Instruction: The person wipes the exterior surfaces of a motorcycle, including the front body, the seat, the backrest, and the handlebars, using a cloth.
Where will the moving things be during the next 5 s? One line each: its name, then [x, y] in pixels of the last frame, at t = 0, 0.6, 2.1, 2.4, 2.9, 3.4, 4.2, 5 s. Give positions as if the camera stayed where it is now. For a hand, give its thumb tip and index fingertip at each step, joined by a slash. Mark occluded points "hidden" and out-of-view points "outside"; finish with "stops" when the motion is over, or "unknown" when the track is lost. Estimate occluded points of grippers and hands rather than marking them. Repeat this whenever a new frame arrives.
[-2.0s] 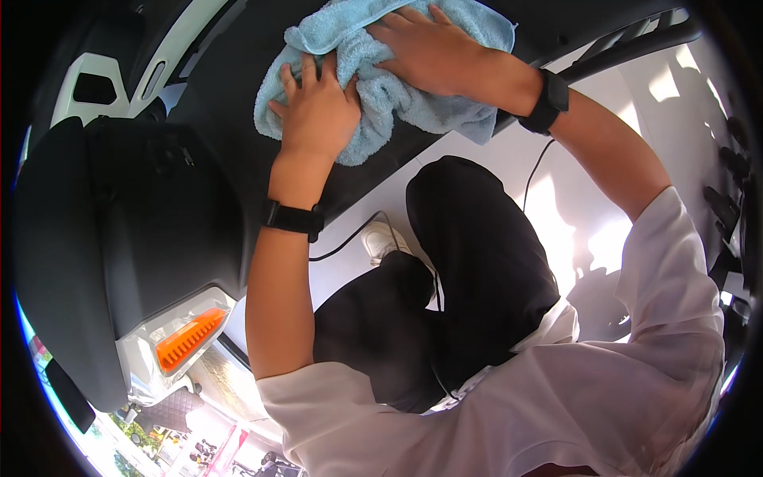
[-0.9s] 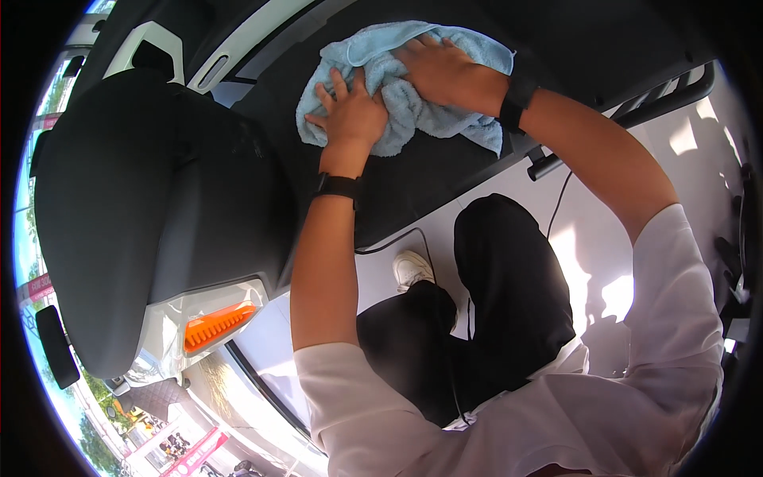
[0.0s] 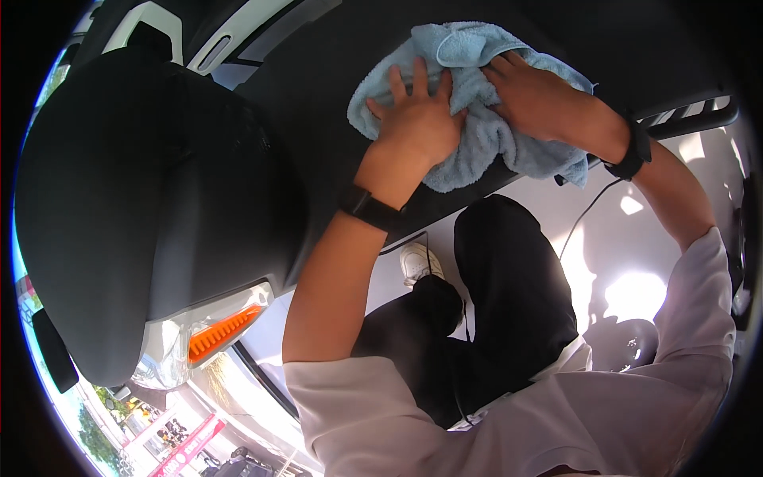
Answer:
light blue cloth: [475, 107] [463, 116] [90, 232] [117, 236] [111, 313] [99, 307] [57, 370] [60, 328]
left hand: [462, 111]/[443, 72] [455, 124]/[435, 86] [92, 311]/[88, 272] [134, 316]/[115, 282] [128, 352]/[111, 335] [114, 337]/[96, 317] [77, 396]/[62, 381] [70, 339]/[67, 318]
right hand: [495, 108]/[484, 72] [497, 111]/[473, 77] [120, 315]/[100, 253] [137, 319]/[121, 259] [119, 361]/[106, 331] [119, 342]/[102, 312] [76, 408]/[57, 374] [57, 350]/[55, 319]

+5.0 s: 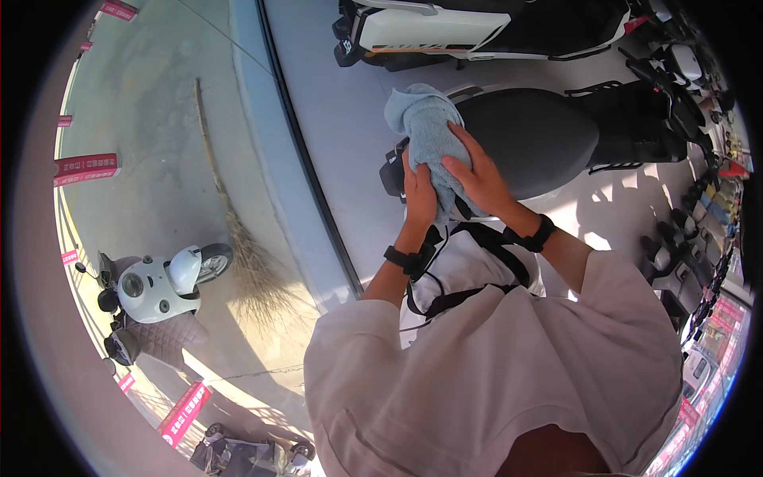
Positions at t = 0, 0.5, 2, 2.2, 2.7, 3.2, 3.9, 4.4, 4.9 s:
light blue cloth: [432, 141] [431, 146] [485, 206] [481, 208] [504, 160] [502, 161] [566, 133] [511, 177] [509, 164]
left hand: [420, 160]/[419, 139] [417, 162]/[414, 132] [477, 222]/[480, 202] [471, 225]/[476, 206] [485, 170]/[489, 146] [497, 176]/[489, 152] [561, 149]/[560, 128] [503, 205]/[498, 183] [498, 177]/[494, 153]
right hand: [447, 157]/[453, 128] [446, 166]/[454, 127] [488, 223]/[490, 209] [486, 233]/[487, 219] [508, 172]/[517, 150] [504, 181]/[514, 152] [569, 145]/[574, 124] [519, 198]/[513, 170] [512, 178]/[512, 145]

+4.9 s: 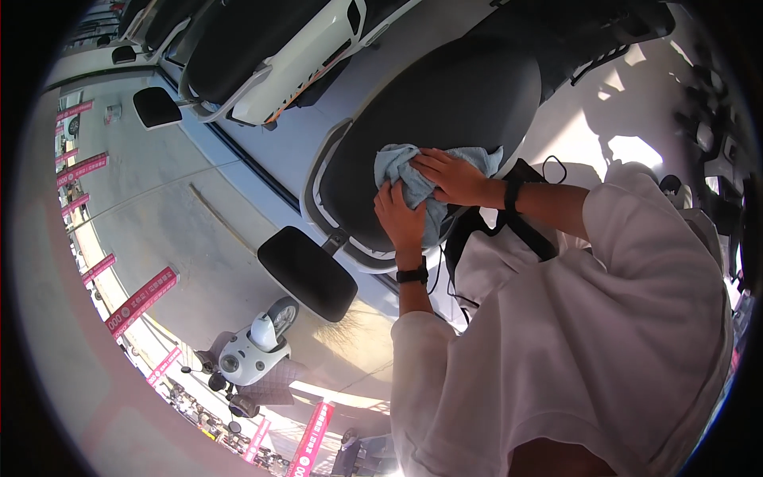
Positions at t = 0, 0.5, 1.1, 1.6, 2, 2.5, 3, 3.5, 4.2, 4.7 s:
light blue cloth: [423, 179] [392, 201] [543, 230] [613, 312] [614, 347] [609, 390] [615, 345] [595, 374] [623, 337] [627, 344]
left hand: [420, 198]/[400, 180] [397, 220]/[374, 211] [536, 235]/[539, 223] [610, 314]/[617, 304] [617, 340]/[618, 345] [614, 373]/[613, 387] [623, 328]/[628, 334] [600, 363]/[604, 366] [631, 319]/[635, 326] [633, 334]/[634, 334]
right hand: [436, 190]/[412, 161] [404, 217]/[383, 195] [544, 246]/[552, 234] [607, 324]/[613, 320] [608, 354]/[607, 355] [600, 390]/[605, 399] [616, 342]/[620, 347] [595, 370]/[597, 379] [623, 331]/[628, 337] [627, 342]/[630, 347]

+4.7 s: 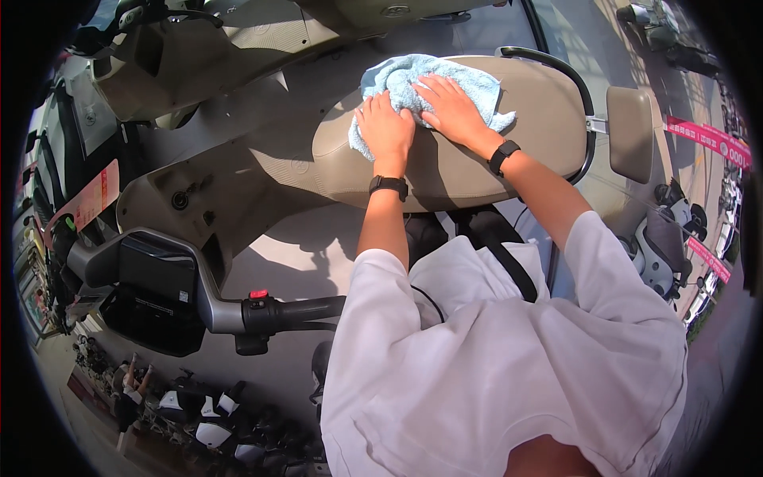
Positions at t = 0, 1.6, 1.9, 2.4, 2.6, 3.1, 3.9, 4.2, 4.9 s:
light blue cloth: [423, 98] [610, 77] [622, 147] [618, 138] [586, 173] [535, 187] [547, 165] [562, 151] [543, 163]
left hand: [400, 109]/[386, 91] [619, 85]/[597, 65] [628, 172]/[608, 142] [604, 167]/[602, 143] [567, 190]/[572, 173] [524, 201]/[531, 183] [545, 188]/[540, 179] [557, 172]/[551, 161] [544, 185]/[538, 176]
right hand: [426, 112]/[416, 83] [627, 94]/[605, 77] [629, 173]/[622, 149] [620, 171]/[630, 148] [587, 196]/[591, 185] [545, 201]/[546, 190] [560, 181]/[557, 176] [576, 162]/[571, 153] [553, 170]/[550, 167]

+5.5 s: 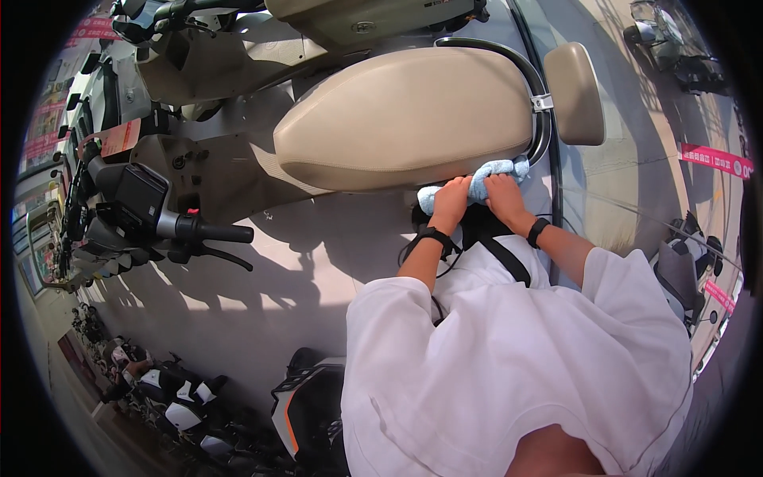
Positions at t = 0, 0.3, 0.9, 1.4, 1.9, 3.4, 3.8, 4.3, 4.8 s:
light blue cloth: [476, 184] [444, 160] [457, 123] [342, 185] [163, 205] [129, 197] [146, 211] stops
left hand: [465, 194]/[471, 177] [436, 176]/[437, 147] [463, 158]/[462, 126] [342, 210]/[333, 183] [177, 220]/[162, 209] [119, 198]/[107, 186] [167, 231]/[149, 222] [160, 245]/[147, 229] [163, 250]/[148, 232]
right hand: [489, 198]/[488, 185] [461, 181]/[460, 160] [471, 162]/[471, 136] [364, 209]/[352, 182] [182, 221]/[176, 202] [115, 188]/[131, 180] [165, 236]/[164, 208] [164, 252]/[165, 220] [162, 257]/[160, 223]

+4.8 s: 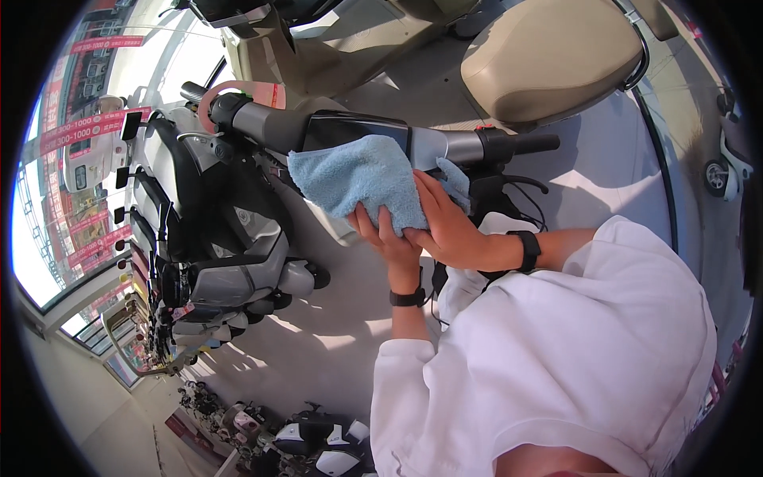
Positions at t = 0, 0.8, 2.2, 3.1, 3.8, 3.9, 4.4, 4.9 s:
light blue cloth: [367, 179] [377, 218] [317, 198] [345, 212] [371, 213] [374, 218] [325, 164] [349, 161]
left hand: [410, 221]/[374, 204] [372, 243]/[364, 228] [314, 210]/[313, 203] [338, 236]/[342, 225] [363, 244]/[353, 235] [362, 246]/[353, 237] [340, 197]/[323, 181] [389, 185]/[390, 159]
right hand: [407, 234]/[406, 175] [373, 244]/[355, 228] [308, 217]/[299, 202] [338, 235]/[333, 218] [355, 240]/[344, 228] [355, 246]/[343, 234] [330, 206]/[327, 178] [394, 178]/[415, 147]

